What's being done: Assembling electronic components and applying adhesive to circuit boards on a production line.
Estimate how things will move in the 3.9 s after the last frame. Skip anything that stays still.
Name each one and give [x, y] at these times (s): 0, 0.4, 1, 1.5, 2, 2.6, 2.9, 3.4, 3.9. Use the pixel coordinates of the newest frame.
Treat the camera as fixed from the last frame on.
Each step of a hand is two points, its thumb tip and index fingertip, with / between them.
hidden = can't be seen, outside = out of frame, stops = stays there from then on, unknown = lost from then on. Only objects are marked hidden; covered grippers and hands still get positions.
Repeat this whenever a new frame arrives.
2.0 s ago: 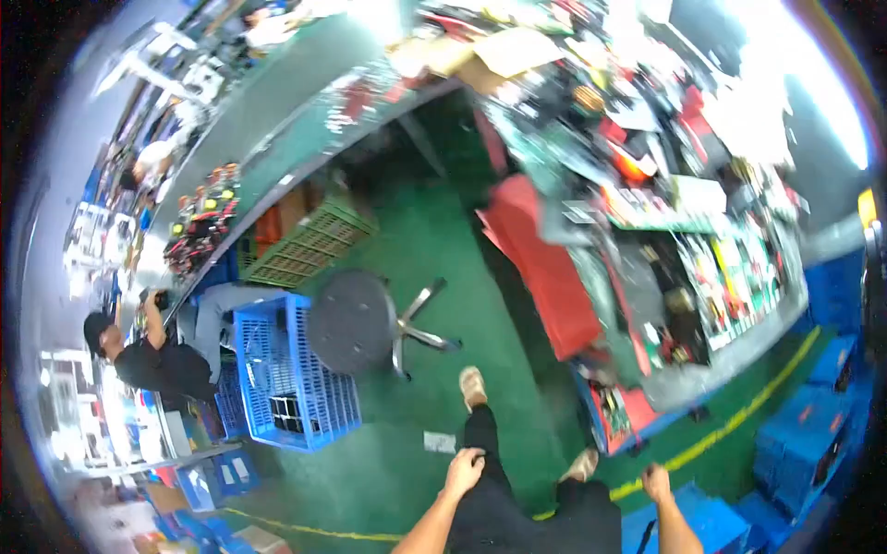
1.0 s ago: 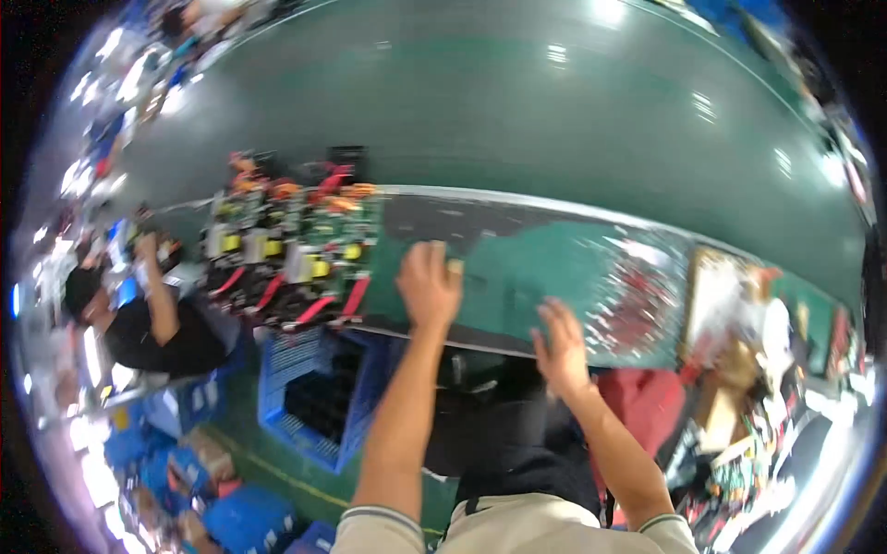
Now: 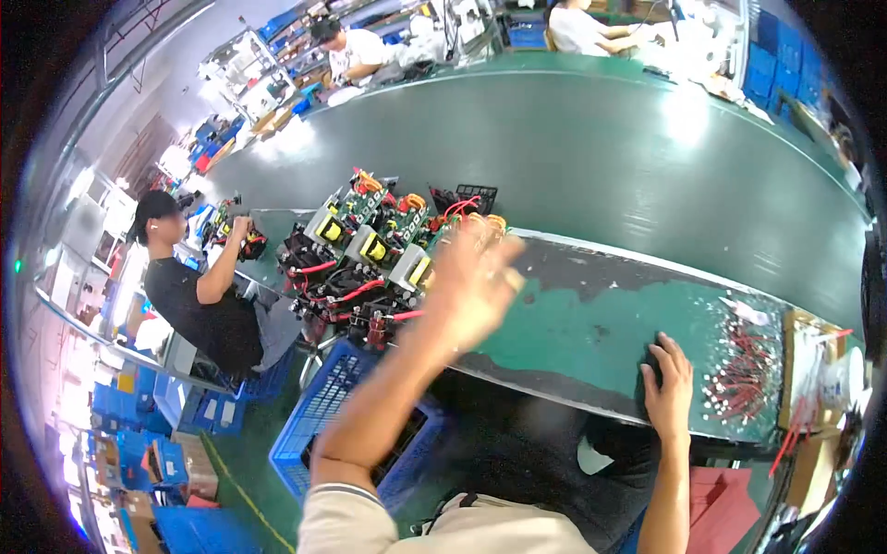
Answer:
green circuit board with wired black end panels: [337, 219] [337, 219] [326, 221] [343, 120] [619, 337] [575, 355] [579, 360] [615, 360] [613, 364]
left hand: [510, 277]/[510, 241] [336, 232]/[335, 214] [305, 228]/[298, 189] [320, 146]/[312, 82] [562, 333]/[625, 265] [556, 550]/[588, 535] [549, 380]/[548, 331] [615, 288]/[640, 255] [576, 282]/[583, 272]
right hand: [650, 369]/[658, 349] [636, 373]/[642, 362] [639, 370]/[642, 363] [652, 376]/[655, 364] [741, 380]/[717, 341] [676, 449]/[679, 437] [676, 477]/[682, 452] [625, 385]/[655, 349] [662, 355]/[665, 341]

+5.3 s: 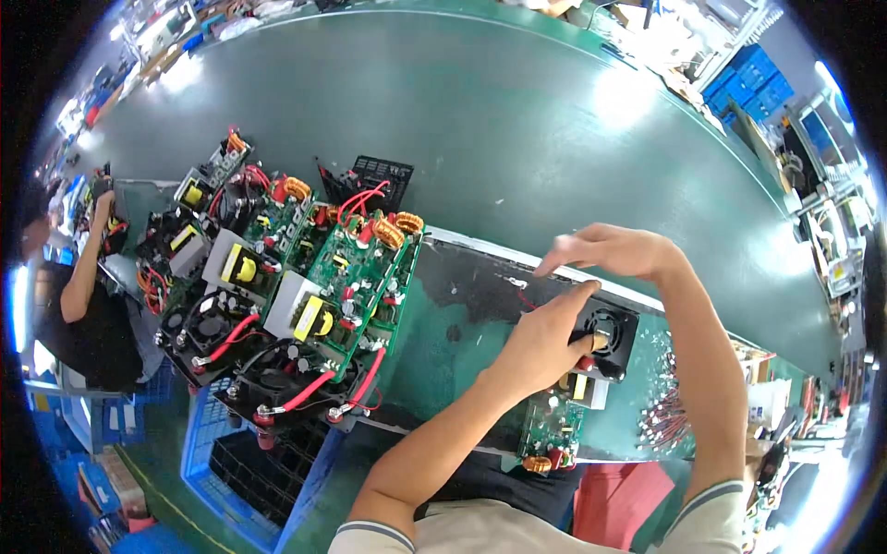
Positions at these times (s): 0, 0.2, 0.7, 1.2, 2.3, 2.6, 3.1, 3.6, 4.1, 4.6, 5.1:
green circuit board with wired black end panels: [565, 395] [566, 394] [562, 401] [553, 388] [548, 388] [560, 393] [560, 395] [565, 394] stops
left hand: [600, 340]/[592, 282] [598, 344]/[596, 285] [587, 350]/[581, 292] [560, 269]/[544, 249] [587, 351]/[615, 325] [575, 377]/[609, 332] [567, 375]/[601, 338] [572, 377]/[603, 336] [572, 374]/[602, 335] [613, 360]/[646, 328] [674, 345]/[644, 268]
right hand: [562, 239]/[548, 270] [508, 267]/[517, 305] [550, 274]/[574, 311] [602, 344]/[600, 347] [587, 339]/[581, 334] [586, 332]/[583, 327] [578, 338]/[576, 330] [574, 333]/[571, 325] [562, 330]/[566, 319] [665, 340]/[675, 322] [672, 360]/[703, 340]

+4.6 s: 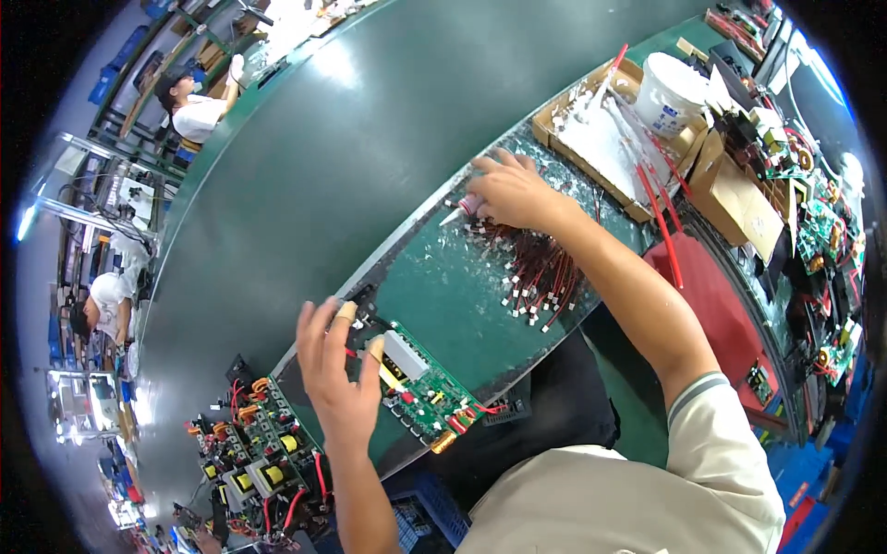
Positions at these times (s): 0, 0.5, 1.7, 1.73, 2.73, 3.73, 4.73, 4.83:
green circuit board with wired black end panels: [413, 377] [413, 377] [413, 377] [413, 377] [413, 377] [406, 382] [379, 393] [379, 393]
white and pink glue tube: [478, 199] [392, 275] [426, 305] [427, 305] [441, 277] [448, 213] stops
left hand: [377, 342]/[350, 307] [376, 288]/[317, 267] [385, 371]/[364, 320] [386, 371]/[364, 319] [370, 359]/[343, 304] [342, 358]/[320, 341] [525, 485]/[518, 458] [528, 485]/[522, 456]
right hand: [479, 211]/[468, 188] [404, 287]/[396, 242] [430, 299]/[420, 301] [430, 299]/[421, 300] [451, 267]/[443, 259] [515, 420]/[514, 404] [523, 230]/[498, 229] [514, 229]/[493, 228]

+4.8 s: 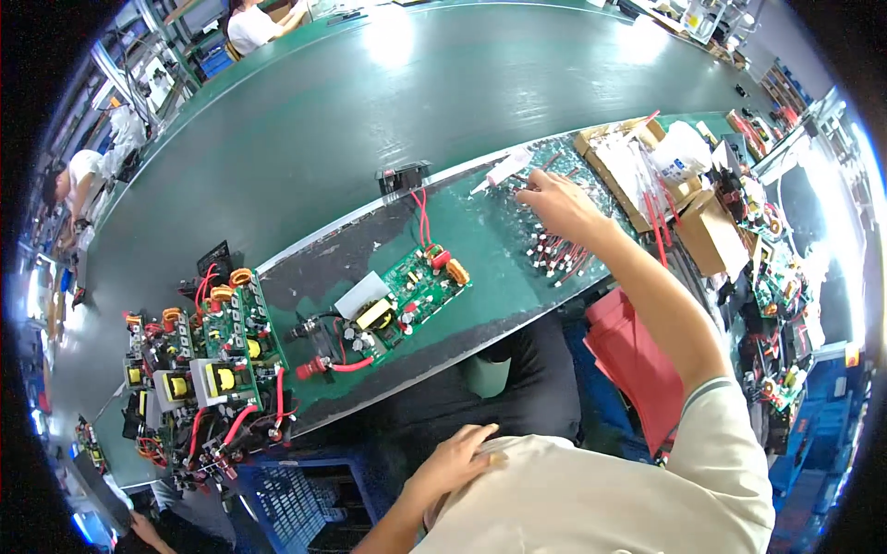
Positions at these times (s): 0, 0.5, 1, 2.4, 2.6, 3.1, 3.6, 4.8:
red and black wire with white connectors: hidden hidden [598, 151] [513, 265] [501, 258] [463, 267] [418, 281] [392, 281]
left hand: [496, 456]/[492, 426] [506, 449]/[526, 424] [495, 390]/[495, 371] [424, 339]/[377, 309] [396, 366]/[342, 329] [399, 354]/[370, 309] [422, 357]/[394, 310] [401, 319]/[385, 289]
right hand: [543, 207]/[525, 200] [534, 242]/[530, 225] [610, 140]/[603, 129] [490, 281]/[484, 281] [479, 276]/[474, 274] [433, 282]/[428, 274] [399, 293]/[396, 285] [401, 282]/[400, 269]

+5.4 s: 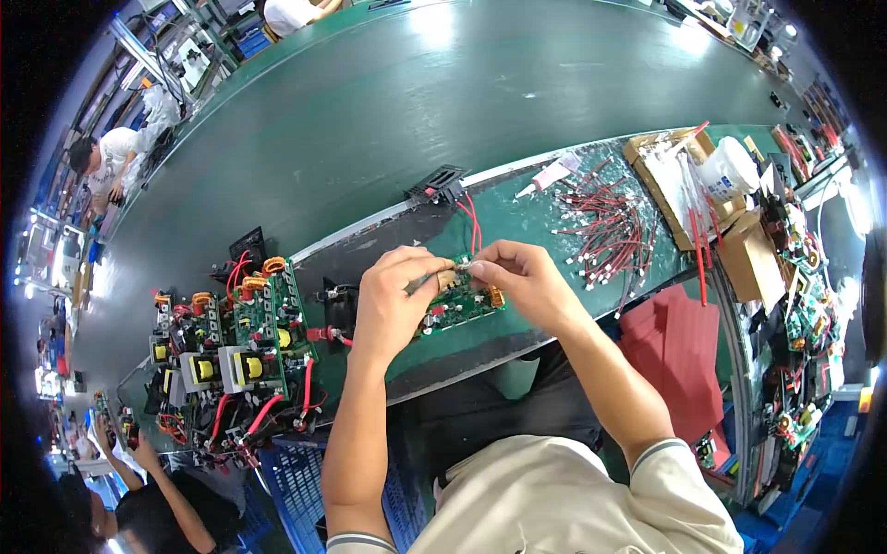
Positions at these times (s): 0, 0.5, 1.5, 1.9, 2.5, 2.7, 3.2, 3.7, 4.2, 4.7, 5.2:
red and black wire with white connectors: [443, 271] [446, 262] [438, 289] [439, 299] [460, 288] [483, 276] [485, 270] [479, 272] [477, 272] [484, 272] [476, 266]
left hand: [440, 279]/[441, 263] [466, 268]/[466, 255] [457, 292]/[462, 273] [460, 303]/[463, 285] [475, 292]/[477, 276] [493, 275]/[496, 259] [482, 270]/[491, 253] [478, 271]/[486, 256] [480, 271]/[480, 264] [478, 280]/[486, 265] [479, 272]/[481, 259]
right hand: [475, 266]/[474, 271] [444, 203]/[456, 193] [524, 227]/[521, 181] [562, 230]/[544, 215] [553, 220]/[536, 217] [538, 252]/[543, 250] [509, 270]/[511, 252] [511, 273]/[512, 250] [502, 282]/[505, 248] [506, 267]/[505, 280] [503, 249]/[505, 254]

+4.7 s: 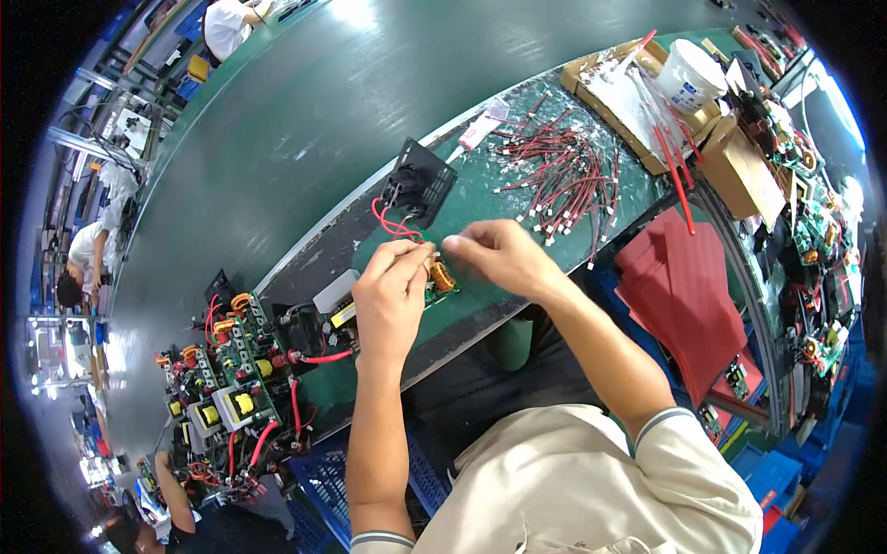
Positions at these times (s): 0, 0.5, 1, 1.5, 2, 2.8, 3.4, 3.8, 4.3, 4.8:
green circuit board with wired black end panels: [373, 298] [373, 298] [373, 298] [373, 298] [373, 298] [381, 300] [391, 290] [372, 299] stops
red and black wire with white connectors: [420, 258] [409, 254] [395, 234] [398, 234] [405, 242] [386, 244] stops
red-handled brush: [675, 177] [675, 177] [675, 177] [675, 177] [675, 177] [675, 177] [675, 177] [675, 177] [664, 140] [680, 128]
left hand: [421, 265]/[425, 248] [418, 257]/[417, 244] [398, 236]/[395, 225] [397, 242]/[395, 227] [402, 246]/[401, 235] [416, 323]/[370, 272] [417, 312]/[372, 268] [403, 358]/[353, 335] [397, 348]/[363, 334] [398, 346]/[368, 336]
right hand: [450, 243]/[456, 255] [442, 225]/[450, 227] [423, 226]/[437, 210] [429, 230]/[424, 201] [438, 253]/[428, 214] [441, 310]/[414, 252] [440, 302]/[422, 250] [698, 222]/[699, 199] [659, 141]/[670, 124] [655, 114]/[657, 110]

